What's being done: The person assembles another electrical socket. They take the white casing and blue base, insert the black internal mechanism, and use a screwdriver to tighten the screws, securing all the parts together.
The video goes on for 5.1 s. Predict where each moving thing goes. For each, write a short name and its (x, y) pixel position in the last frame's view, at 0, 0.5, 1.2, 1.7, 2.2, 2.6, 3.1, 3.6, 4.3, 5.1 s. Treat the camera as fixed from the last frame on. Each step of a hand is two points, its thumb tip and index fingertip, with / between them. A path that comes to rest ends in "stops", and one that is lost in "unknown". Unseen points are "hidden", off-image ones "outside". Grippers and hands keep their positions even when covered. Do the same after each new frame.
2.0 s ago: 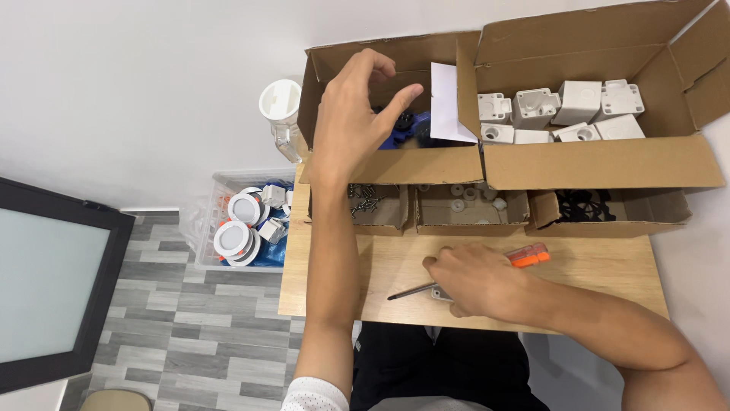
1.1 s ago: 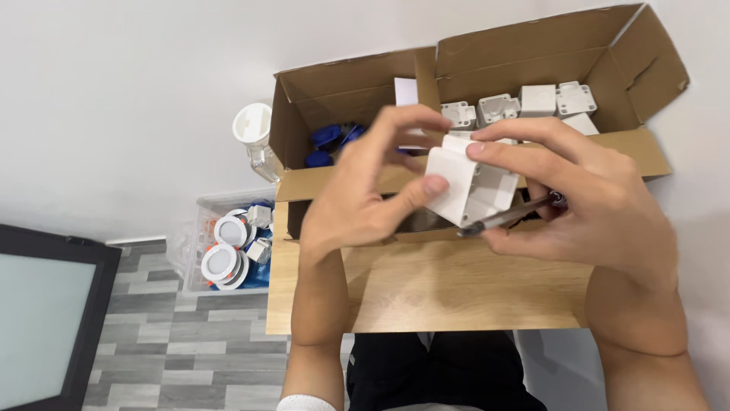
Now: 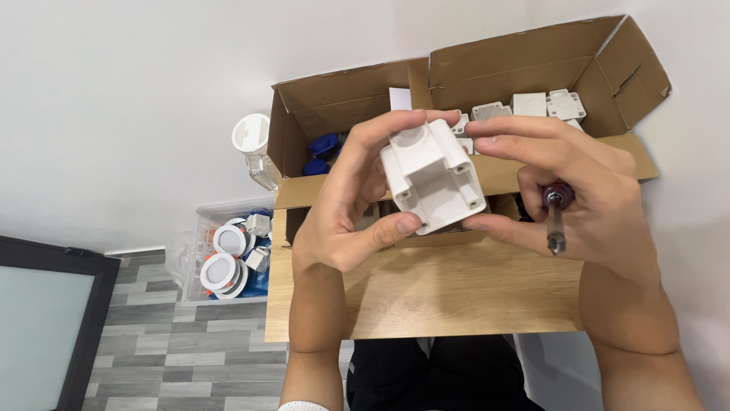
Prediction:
white plastic socket casing: (432, 176) (415, 171) (412, 172) (423, 175) (428, 178) (441, 180) (445, 174) stops
orange-handled screwdriver: (555, 202) (548, 203) (551, 203) (550, 208) (550, 208) (564, 190) (560, 165) stops
left hand: (419, 218)/(422, 122) (411, 230)/(393, 121) (420, 231)/(390, 126) (417, 227)/(400, 118) (414, 220)/(408, 119) (446, 230)/(449, 156) (465, 225)/(470, 157) (472, 225)/(476, 163) (472, 225)/(478, 168) (469, 225)/(472, 162)
right hand: (467, 215)/(484, 149) (466, 213)/(474, 160) (469, 212)/(478, 161) (480, 206)/(479, 164) (478, 207)/(480, 165) (492, 187)/(477, 159) (488, 171)/(487, 156) (489, 173)/(493, 160) (490, 176)/(493, 163) (485, 174)/(490, 167)

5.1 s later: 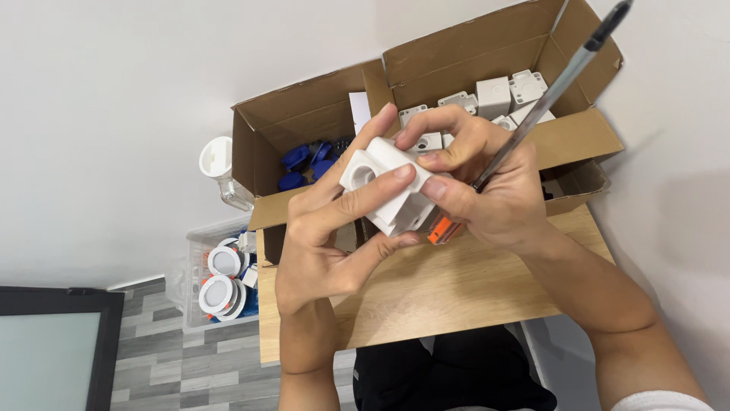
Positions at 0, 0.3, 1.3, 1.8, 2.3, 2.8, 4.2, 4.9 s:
orange-handled screwdriver: (497, 163) (483, 158) (482, 150) (509, 156) (497, 178) (494, 182) (496, 164) (500, 157)
left hand: (421, 233)/(408, 172) (420, 223)/(403, 162) (421, 216)/(408, 160) (386, 244)/(370, 169) (392, 248)/(375, 173) (400, 237)/(365, 167) (402, 229)/(335, 183) (440, 233)/(356, 220)
right hand: (430, 179)/(433, 172) (428, 169)/(435, 164) (427, 166)/(433, 160) (451, 184)/(432, 191) (425, 208)/(426, 139) (416, 211)/(401, 146) (434, 177)/(398, 140) (429, 165)/(407, 145)

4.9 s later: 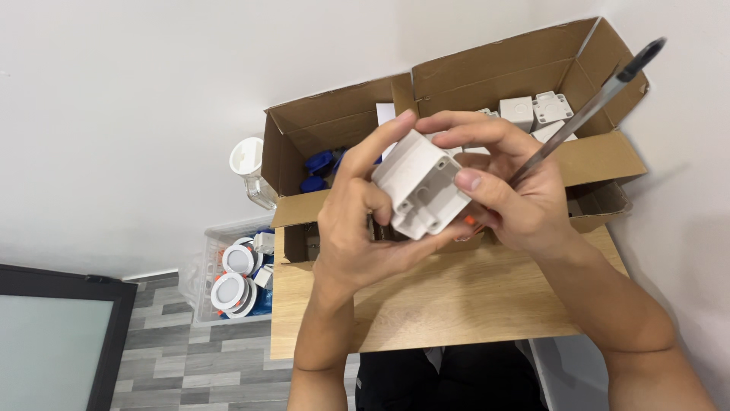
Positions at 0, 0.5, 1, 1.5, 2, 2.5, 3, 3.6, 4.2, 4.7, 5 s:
white plastic socket casing: (420, 185) (432, 181) (440, 172) (440, 174) (438, 169) (437, 170) (435, 170) (436, 171) (437, 171) (395, 185) (388, 186)
orange-handled screwdriver: (530, 164) (487, 161) (472, 142) (470, 142) (465, 138) (464, 137) (462, 137) (463, 140) (463, 139) (546, 155) (561, 158)
left hand: (468, 234)/(389, 215) (449, 211)/(408, 161) (453, 194)/(448, 158) (453, 190)/(451, 160) (452, 185)/(452, 154) (447, 183)/(452, 152) (447, 182)/(452, 154) (450, 186)/(453, 157) (451, 187)/(453, 156) (422, 222)/(382, 163) (413, 224)/(371, 160)
right hand: (461, 169)/(441, 149) (448, 189)/(436, 123) (441, 189)/(419, 125) (441, 190)/(419, 140) (438, 184)/(422, 135) (440, 182)/(422, 134) (436, 184)/(419, 132) (435, 188)/(416, 138) (436, 190)/(417, 143) (501, 156)/(468, 126) (497, 158)/(487, 149)

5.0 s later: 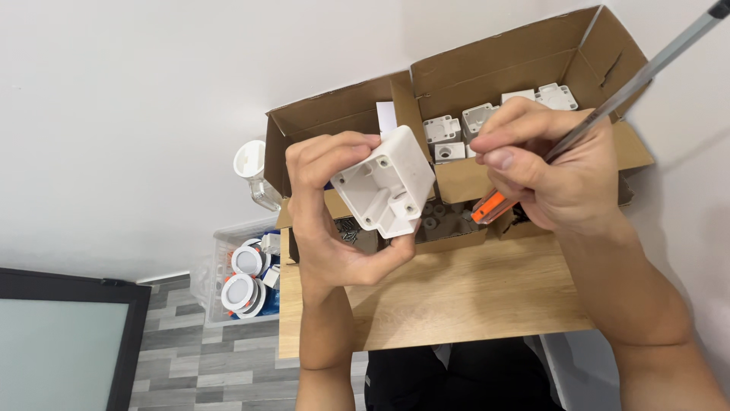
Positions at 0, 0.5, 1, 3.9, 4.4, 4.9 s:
white plastic socket casing: (384, 183) (386, 176) (371, 158) (554, 106) (554, 106) hidden
orange-handled screwdriver: (559, 150) (547, 152) (539, 172) (495, 308) (489, 302) (476, 290)
left hand: (410, 220)/(364, 157) (387, 225)/(359, 150) (323, 149)/(387, 115) unknown
right hand: (494, 152)/(484, 143) (478, 150)/(460, 134) (454, 169)/(443, 146) (459, 304)/(460, 293) (455, 298)/(463, 287) (449, 283)/(448, 283)

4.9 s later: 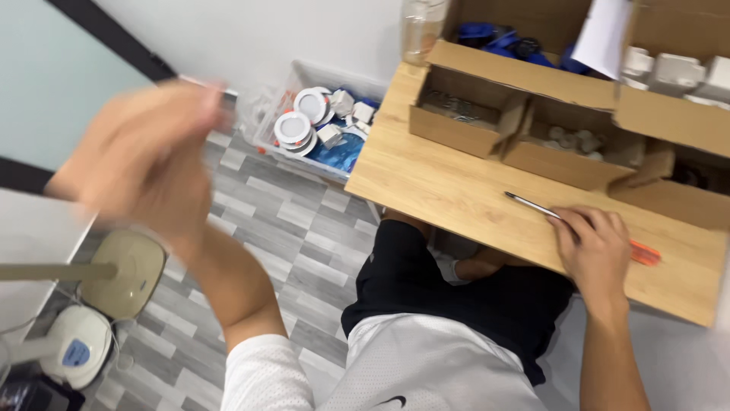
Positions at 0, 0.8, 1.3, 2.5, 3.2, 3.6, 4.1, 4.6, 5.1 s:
orange-handled screwdriver: (582, 226) (579, 216) (595, 235) (584, 224) stops
white socket with blue lid: (330, 136) (317, 135) (318, 140) (441, 182) (502, 219) (505, 219) (505, 218) (512, 221) (515, 227)
small white threaded plug: hidden hidden hidden (446, 189) (514, 225) (515, 224) hidden hidden hidden
left hand: (170, 110)/(203, 110) (324, 140)/(317, 130) (322, 153)/(320, 137) (451, 205)/(453, 176) (527, 239)/(527, 211) (527, 230)/(531, 216) (530, 226)/(528, 214) (539, 232)/(528, 218) (528, 219)/(542, 216)
right hand: (552, 210)/(552, 208) (567, 205)/(566, 204) (571, 224)/(587, 214) (562, 225)/(572, 216) (497, 249)/(522, 211) (502, 244)/(525, 209) (503, 240)/(524, 206) stops

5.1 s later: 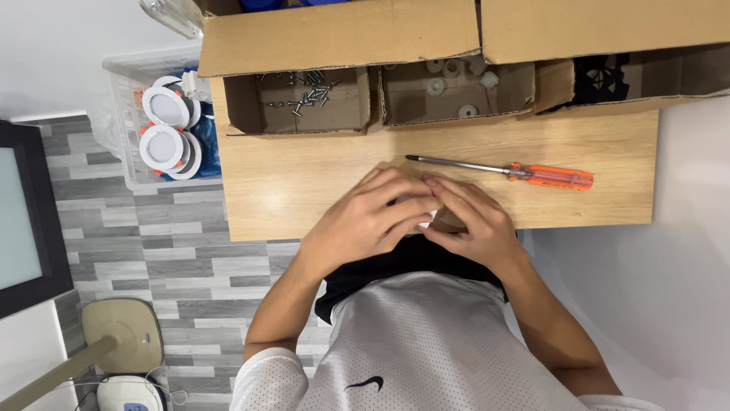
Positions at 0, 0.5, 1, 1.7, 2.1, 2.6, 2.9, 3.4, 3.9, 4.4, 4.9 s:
white socket with blue lid: (423, 216) (422, 210) (421, 204) (422, 214) (418, 209) (411, 201) (411, 202) (410, 201) (412, 203) (419, 212) (380, 200)
small white threaded plug: hidden hidden (426, 205) (423, 203) (422, 201) (324, 153) (338, 151) (365, 135) (393, 117) (421, 100) (421, 100)
left hand: (429, 213)/(443, 207) (413, 209)/(443, 218) (447, 219)/(437, 192) (438, 215)/(433, 204) (430, 216)/(425, 195) (309, 159)/(334, 139) (322, 151)/(358, 148) (432, 126)/(429, 125) (427, 137)/(457, 139) (395, 229)/(422, 239) (364, 224)/(398, 185)
right hand: (417, 220)/(429, 183) (416, 219)/(429, 181) (418, 221)/(433, 186) (416, 220)/(431, 184) (417, 220)/(431, 185) (417, 221)/(429, 183) (416, 222)/(428, 183) (416, 220)/(427, 182) (416, 222)/(427, 183) (511, 203)/(538, 173) (538, 194)/(556, 177)

